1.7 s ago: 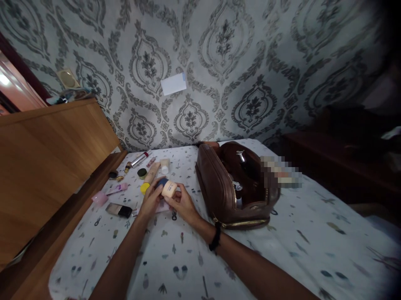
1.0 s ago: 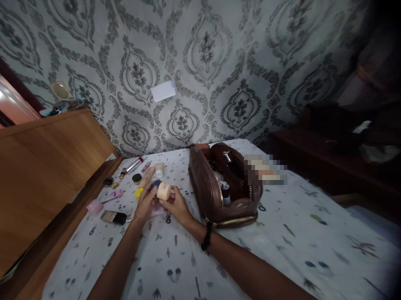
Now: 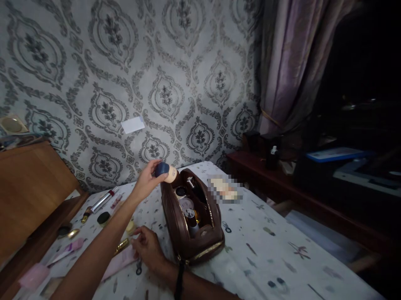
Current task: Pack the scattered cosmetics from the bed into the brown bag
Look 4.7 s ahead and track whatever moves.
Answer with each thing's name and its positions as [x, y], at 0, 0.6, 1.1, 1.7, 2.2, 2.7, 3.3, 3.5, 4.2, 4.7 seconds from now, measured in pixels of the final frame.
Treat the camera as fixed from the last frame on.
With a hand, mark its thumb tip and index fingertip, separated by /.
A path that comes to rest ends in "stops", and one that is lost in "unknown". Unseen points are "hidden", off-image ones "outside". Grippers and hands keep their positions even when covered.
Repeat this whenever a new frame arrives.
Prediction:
beige bottle with blue cap: [165, 172] [180, 179] [185, 181] [184, 181] hidden hidden [177, 182] [177, 182] hidden hidden
left hand: [167, 174]/[162, 161] [181, 184]/[180, 175] [180, 189]/[185, 182] [175, 194]/[179, 190] unknown
right hand: [128, 239]/[132, 237] [129, 239]/[132, 238] [132, 242]/[132, 240] [130, 241]/[131, 241] [130, 243]/[131, 242] [129, 242]/[131, 242] [129, 241]/[129, 241] [128, 241]/[129, 241] [125, 241]/[129, 243] [123, 241]/[128, 244]

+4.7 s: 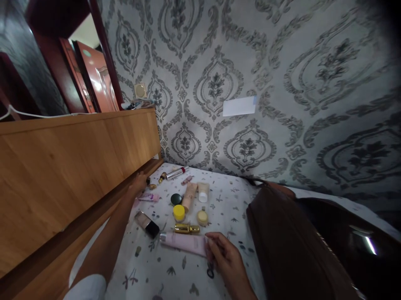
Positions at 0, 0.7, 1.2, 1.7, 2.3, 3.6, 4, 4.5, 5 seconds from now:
small round dark gray jar: [147, 181] [160, 195] [163, 217] [160, 214] stops
glass foundation bottle with black cap: [147, 224] [147, 224] [147, 224] [145, 228] [184, 239] [195, 253] [198, 252] [199, 258] [211, 268]
left hand: [151, 182]/[150, 177] [162, 193]/[163, 193] [161, 211]/[166, 210] [141, 228]/[150, 223] [187, 245]/[185, 229] [176, 216]/[178, 215] [185, 227]/[182, 219] [190, 238]/[186, 227] [199, 256]/[189, 224]
right hand: [206, 237]/[204, 240] [205, 238]/[203, 240] [205, 238]/[203, 240] [204, 239]/[202, 240] [195, 259]/[194, 234] [195, 254]/[200, 260] [196, 254]/[202, 261] [196, 253]/[201, 260] [185, 270]/[193, 248]

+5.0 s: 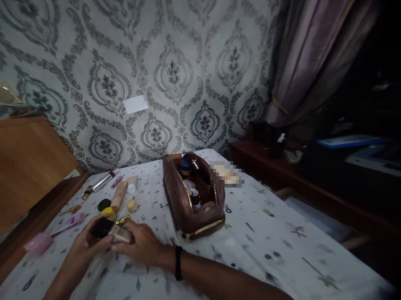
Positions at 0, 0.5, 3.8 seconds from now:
glass foundation bottle with black cap: [113, 231] [129, 187] hidden
left hand: [114, 232]/[109, 215] [135, 184]/[121, 172] [187, 156]/[187, 161]
right hand: [108, 253]/[118, 232] [121, 271]/[118, 256] [129, 266]/[120, 266]

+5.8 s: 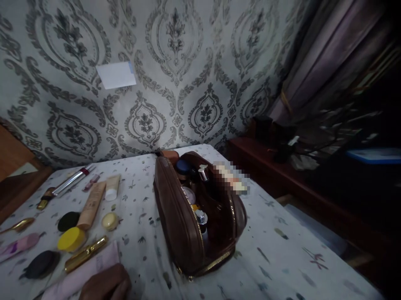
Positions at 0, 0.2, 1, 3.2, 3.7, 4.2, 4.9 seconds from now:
small gold bottle with dark band: [46, 198] [46, 198] [46, 198] [46, 198] [44, 195] [22, 199] [104, 260]

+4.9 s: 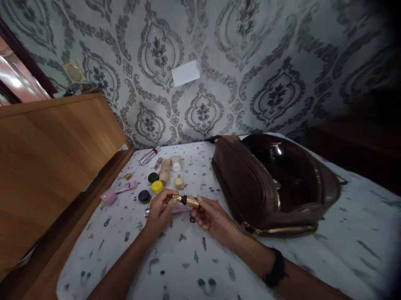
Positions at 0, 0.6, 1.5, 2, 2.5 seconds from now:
left hand: [176, 197]/[178, 196] [171, 192]/[171, 204] [172, 192]/[168, 207] [179, 200]/[178, 193] [179, 200]/[177, 189]

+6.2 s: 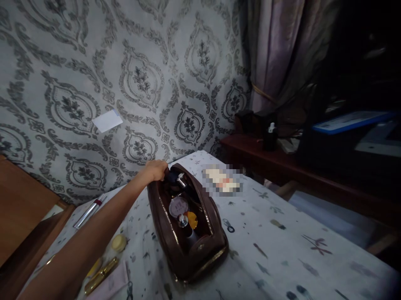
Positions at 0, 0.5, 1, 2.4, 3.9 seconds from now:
shiny gold cosmetic tube: [101, 276] [101, 276] [101, 276] [84, 282] outside
left hand: [162, 179]/[166, 174] [163, 177]/[164, 173] [131, 191]/[129, 203] [96, 272]/[98, 271] [82, 278]/[85, 299]

